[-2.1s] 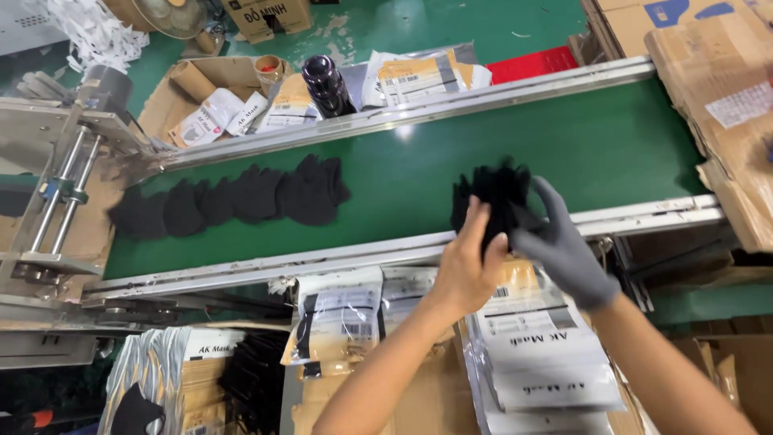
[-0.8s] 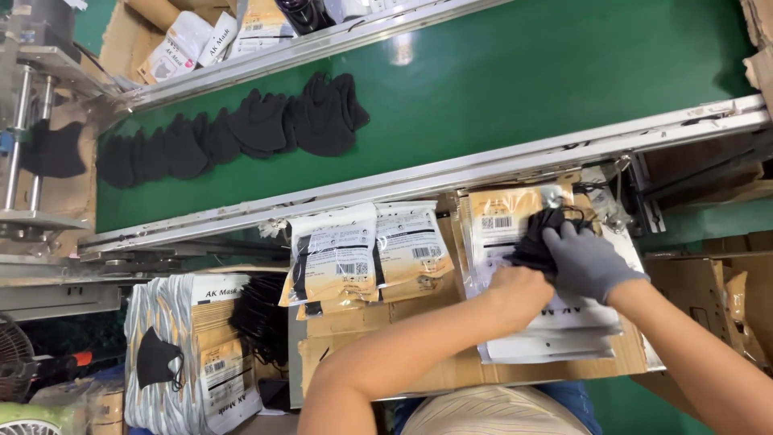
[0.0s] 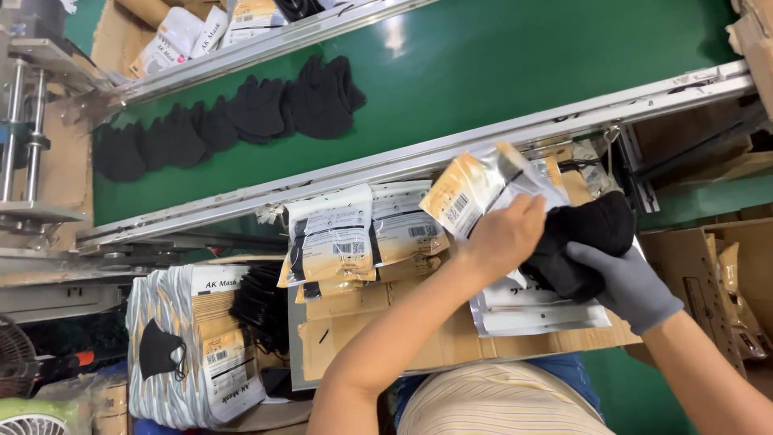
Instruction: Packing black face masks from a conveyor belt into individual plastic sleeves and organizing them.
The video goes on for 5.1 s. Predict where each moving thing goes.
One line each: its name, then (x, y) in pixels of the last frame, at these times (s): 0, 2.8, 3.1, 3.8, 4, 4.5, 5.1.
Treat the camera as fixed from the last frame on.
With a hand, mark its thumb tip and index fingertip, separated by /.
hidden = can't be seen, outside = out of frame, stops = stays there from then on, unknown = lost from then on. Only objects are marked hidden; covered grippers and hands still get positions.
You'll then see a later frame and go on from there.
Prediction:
stack of black masks: (263, 114) (390, 82) (426, 82) (434, 80) (484, 81) (541, 197) (534, 214)
AK Mask plastic sleeve: (489, 199) (371, 235) stops
left hand: (536, 222)/(541, 206) (285, 128)/(274, 96) (363, 127)/(352, 92) (413, 111)/(419, 71) (444, 111)/(449, 58) (532, 227)/(487, 132) (514, 245)/(515, 161)

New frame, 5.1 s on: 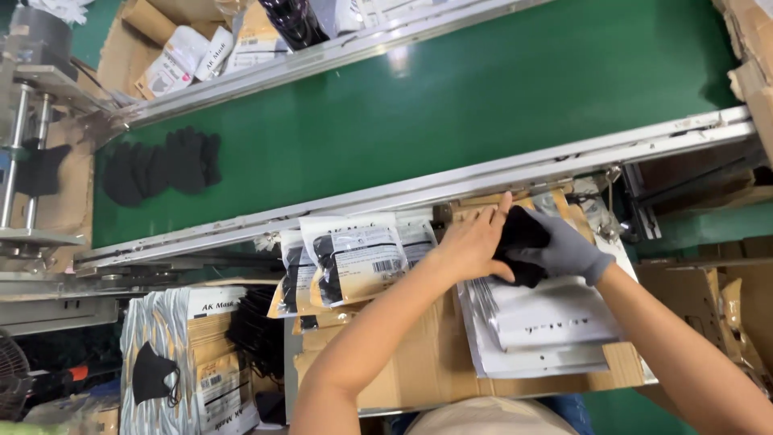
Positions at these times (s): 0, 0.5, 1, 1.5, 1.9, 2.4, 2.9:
stack of black masks: (519, 242) (543, 238) (645, 270) (594, 289) (573, 298) (463, 333) hidden
AK Mask plastic sleeve: (546, 292) (535, 276) (544, 256) (524, 232) (505, 283) (448, 361) (429, 347)
left hand: (501, 271)/(501, 188) (517, 294)/(522, 291) (529, 276)/(529, 275) (544, 264)/(550, 248) (552, 301)/(554, 261) (543, 373)/(553, 364) (484, 315)/(470, 303)
right hand: (520, 262)/(511, 214) (547, 271)/(546, 222) (653, 285)/(663, 234) (586, 296)/(573, 281) (555, 313)/(546, 297) (535, 365)/(526, 335) (489, 313)/(480, 296)

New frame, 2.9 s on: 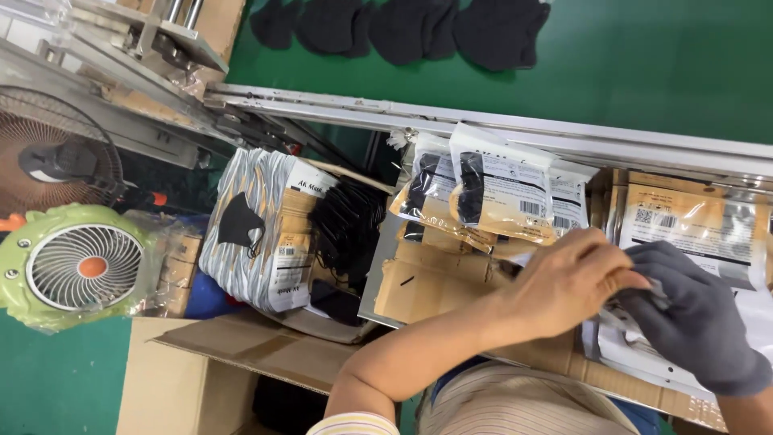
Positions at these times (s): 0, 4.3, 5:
stack of black masks: (417, 29) (417, 29) (634, 35)
AK Mask plastic sleeve: (592, 296) (479, 185) (479, 185)
single black mask: hidden (311, 228) (509, 14)
left hand: (646, 293)/(634, 274) (295, 237)/(285, 232) (507, 98)/(507, 37)

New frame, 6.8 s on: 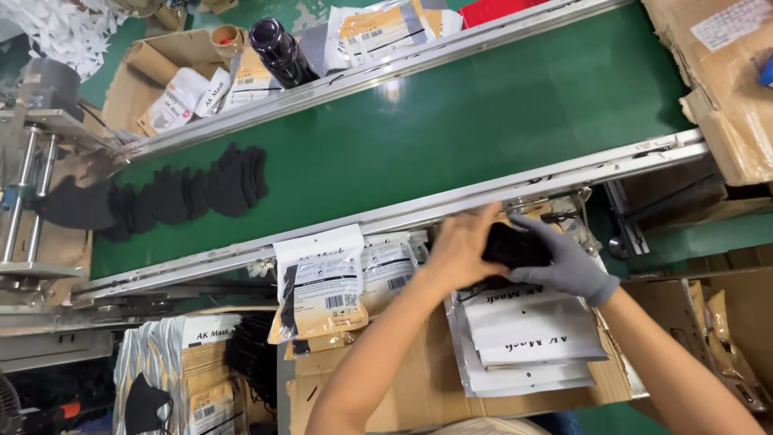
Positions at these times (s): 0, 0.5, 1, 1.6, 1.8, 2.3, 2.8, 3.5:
stack of black masks: (515, 248) (526, 236) (555, 232) (526, 320) (491, 332) (544, 301) (416, 339) hidden
AK Mask plastic sleeve: (529, 304) (529, 304) (516, 291) (476, 265) (473, 284) (515, 316) (465, 360) (344, 278)
left hand: (503, 276)/(499, 207) (500, 268)/(489, 207) (503, 312)/(511, 305) (512, 298)/(516, 282) (499, 300)/(503, 270) (573, 370)/(564, 324) (490, 336)/(502, 329) (370, 281)/(346, 246)
right hand: (512, 284)/(511, 214) (530, 265)/(527, 215) (578, 262)/(559, 218) (520, 314)/(513, 289) (501, 321)/(500, 301) (551, 382)/(541, 357) (533, 341)/(535, 317) (413, 323)/(398, 265)

